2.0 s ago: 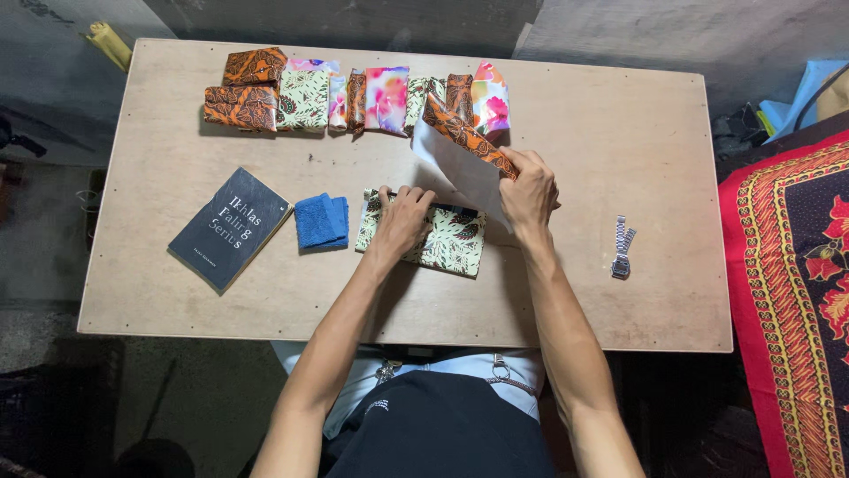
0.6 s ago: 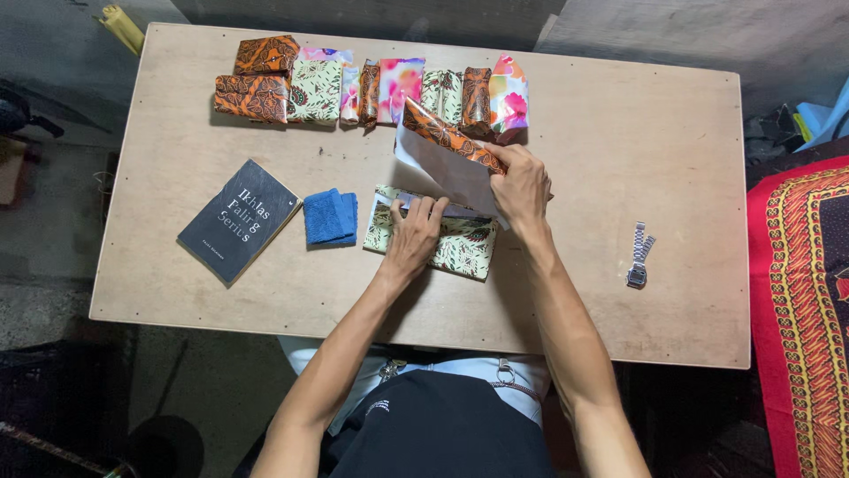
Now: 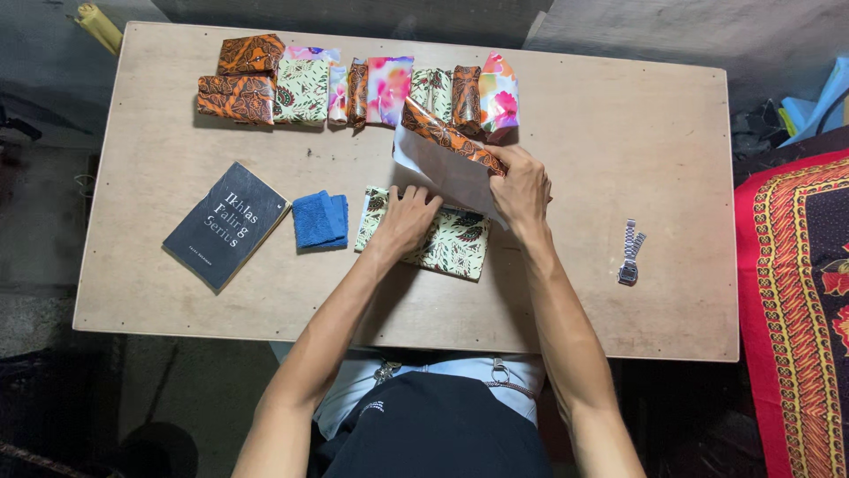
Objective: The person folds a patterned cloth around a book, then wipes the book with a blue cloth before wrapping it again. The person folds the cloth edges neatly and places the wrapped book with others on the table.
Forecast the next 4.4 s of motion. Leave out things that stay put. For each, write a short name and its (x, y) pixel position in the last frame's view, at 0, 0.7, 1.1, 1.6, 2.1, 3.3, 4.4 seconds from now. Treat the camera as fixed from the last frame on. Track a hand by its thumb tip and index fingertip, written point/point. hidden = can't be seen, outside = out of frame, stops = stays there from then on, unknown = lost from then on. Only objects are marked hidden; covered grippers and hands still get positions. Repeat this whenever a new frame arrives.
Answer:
orange batik wrapping paper: (448, 155) (425, 171) (424, 179) (422, 182) (418, 180) (412, 178) (405, 185)
left hand: (418, 216)/(435, 198) (426, 227)/(437, 213) (423, 229)/(434, 214) (424, 221)/(437, 204) (431, 226)/(425, 206) (431, 226)/(430, 191) (430, 249)/(424, 235)
right hand: (502, 172)/(487, 146) (476, 172)/(459, 152) (469, 175)/(450, 159) (454, 180)/(448, 162) (447, 184)/(446, 172) (443, 176)/(442, 170) (431, 187)/(421, 178)

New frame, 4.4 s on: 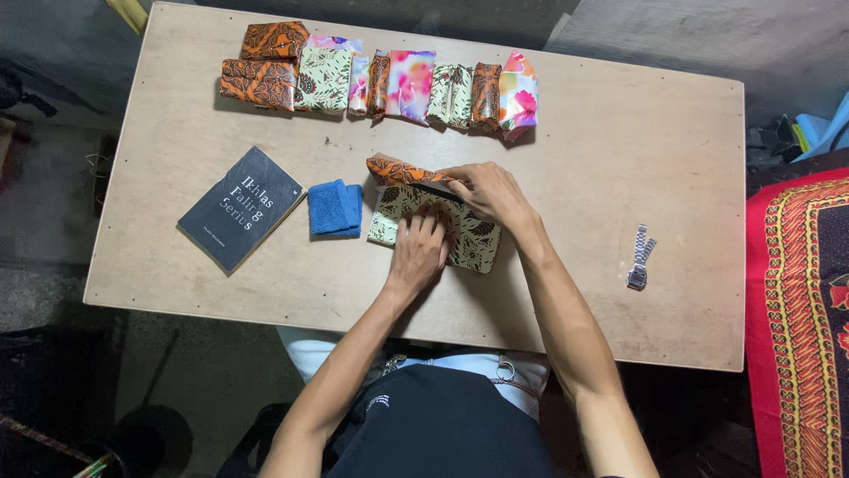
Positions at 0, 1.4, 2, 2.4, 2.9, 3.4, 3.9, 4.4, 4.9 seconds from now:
orange batik wrapping paper: (424, 177) (433, 208) (434, 207) (436, 206) (442, 207) (439, 209) (438, 211) (436, 215) (461, 163)
green pinecone-patterned parcel: (435, 230) (381, 236) (385, 236) hidden hidden hidden hidden hidden hidden
left hand: (442, 242)/(438, 229) (430, 256)/(425, 248) (435, 264)/(429, 250) (435, 255)/(427, 254) (422, 256)/(440, 179) (435, 249)/(433, 192) (433, 251)/(433, 195) (433, 255)/(435, 196) (445, 197)/(424, 152)
right hand: (450, 180)/(440, 171) (435, 231)/(430, 213) (434, 231)/(431, 215) (436, 238)/(431, 218) (437, 245)/(432, 223) (448, 223)/(442, 217) (447, 196)/(451, 179) (445, 198)/(450, 189) (486, 175)/(490, 166)

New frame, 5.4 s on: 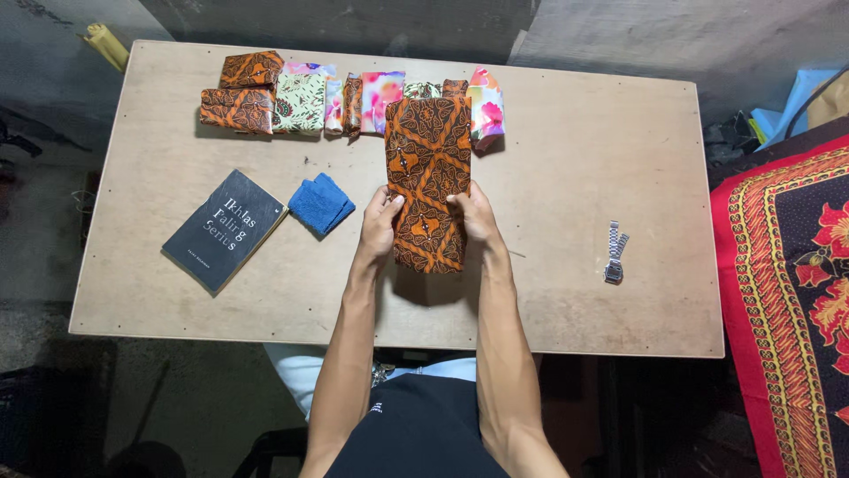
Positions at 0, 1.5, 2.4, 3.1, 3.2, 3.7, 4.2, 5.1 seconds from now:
orange batik wrapping paper: (428, 182) (427, 286) (429, 277) (429, 276) (427, 274) (417, 250) (418, 238) (418, 235)
green pinecone-patterned parcel: hidden (420, 221) (419, 211) (418, 210) (417, 209) (417, 197) (417, 189) (415, 187)
left hand: (399, 198)/(406, 189) (396, 224)/(402, 215) (386, 225)/(402, 206) (382, 261)/(405, 242) (385, 262)/(405, 244) (389, 252)/(399, 234) (392, 240)/(393, 239) (399, 230)/(388, 229)
right hand: (449, 194)/(447, 186) (451, 230)/(427, 215) (450, 257)/(424, 249) (450, 257)/(424, 250) (449, 261)/(425, 251) (444, 250)/(428, 237) (444, 234)/(433, 226) (442, 225)/(453, 231)

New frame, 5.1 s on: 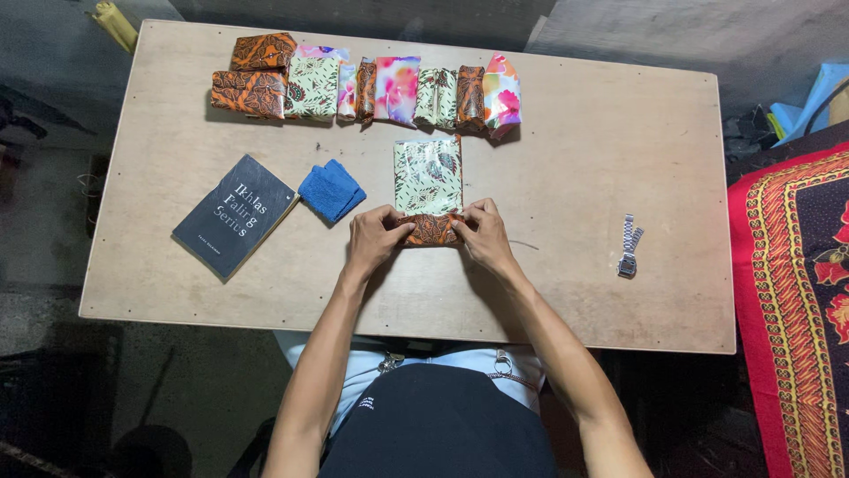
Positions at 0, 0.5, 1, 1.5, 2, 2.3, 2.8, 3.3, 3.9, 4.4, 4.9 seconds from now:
orange batik wrapping paper: (430, 230) (430, 230) (431, 228) (433, 232) (433, 231) (432, 235) (434, 234) (426, 235) (426, 235) (414, 211) (411, 202)
green pinecone-patterned parcel: (428, 181) (427, 179) (430, 178) (430, 178) (427, 179) (431, 180) (434, 182) (429, 184) (435, 183) (462, 220) (460, 226)
left hand: (411, 224)/(400, 223) (414, 227)/(396, 209) (428, 242)/(431, 222) (413, 246)/(427, 215) (415, 247)/(417, 211) (421, 244)/(412, 206) (420, 240)/(402, 205) (435, 243)/(433, 232) (437, 240)/(428, 229) (397, 212)/(391, 194) (421, 240)/(419, 219)
right hand: (454, 220)/(465, 226) (452, 222)/(464, 205) (442, 238)/(441, 217) (449, 241)/(441, 213) (452, 240)/(456, 211) (443, 243)/(441, 212) (457, 240)/(464, 206) (447, 239)/(437, 209) (441, 227)/(427, 193) (448, 246)/(452, 216) (440, 223)/(420, 196)

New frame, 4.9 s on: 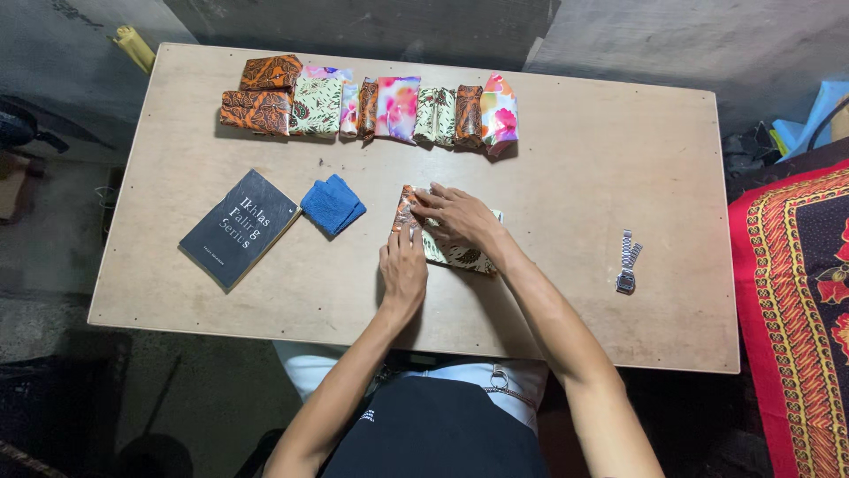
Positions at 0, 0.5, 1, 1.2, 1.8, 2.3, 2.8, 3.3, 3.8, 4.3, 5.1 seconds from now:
orange batik wrapping paper: (406, 212) (438, 197) (447, 198) stops
green pinecone-patterned parcel: (454, 236) (446, 249) (441, 248) (440, 250) (443, 251) (443, 250) (443, 247) (443, 247) (443, 247) (445, 242) (445, 239)
left hand: (415, 249)/(413, 229) (417, 240)/(428, 210) (410, 235)/(425, 207) (407, 279)/(431, 222) (405, 273)/(427, 233) (404, 272)/(422, 231) (405, 257)/(428, 235) (413, 262)/(426, 234) (410, 261)/(427, 232) (410, 277)/(426, 231) (421, 265)/(443, 234)
right hand: (435, 234)/(415, 207) (441, 227)/(450, 198) (441, 226)/(457, 204) (440, 225)/(445, 211) (476, 249)/(450, 224) (483, 274)/(447, 251) (478, 271)/(452, 257) (449, 299)/(452, 257) (438, 287)/(448, 260) (444, 277)/(434, 256) (469, 265)/(449, 247)

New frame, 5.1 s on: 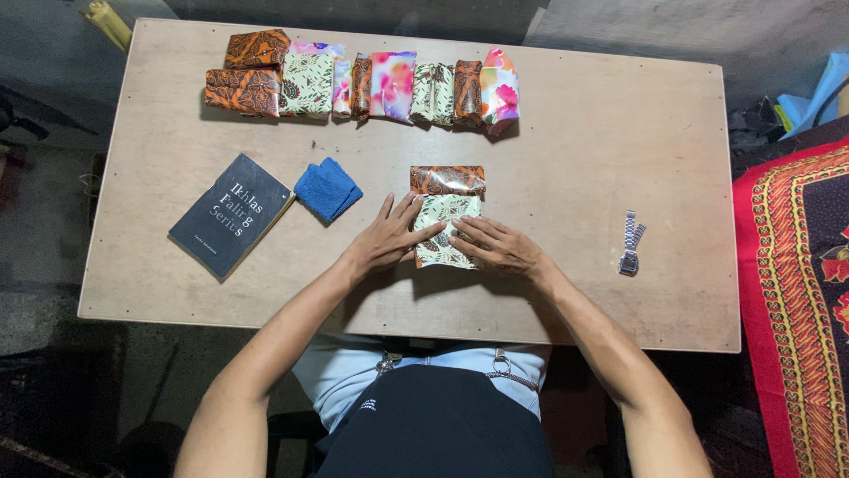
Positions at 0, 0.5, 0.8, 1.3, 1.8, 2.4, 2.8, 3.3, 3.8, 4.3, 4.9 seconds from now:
orange batik wrapping paper: (447, 181) (446, 178) (448, 172) (451, 166) (451, 160) (447, 159) (444, 158) (444, 156) (446, 155) (443, 154) (436, 156)
green pinecone-patterned parcel: (446, 228) (441, 229) (442, 227) (443, 220) (444, 213) (442, 210) stops
left hand: (421, 255)/(444, 222) (412, 253)/(440, 220) (417, 259)/(440, 219) (411, 262)/(436, 243) (407, 258)/(432, 246) (417, 255)/(419, 254) (426, 259)/(423, 248) (413, 253)/(420, 242) (412, 247)/(407, 230) (408, 248)/(409, 246) (457, 283)/(436, 246)
right hand: (472, 254)/(451, 237) (466, 251)/(441, 225) (467, 261)/(443, 232) (471, 267)/(448, 254) (468, 265)/(453, 250) (452, 261)/(447, 251) (451, 261)/(451, 254) (460, 260)/(463, 255) (459, 254)/(462, 240) (457, 254)/(475, 169) (441, 233)/(456, 150)

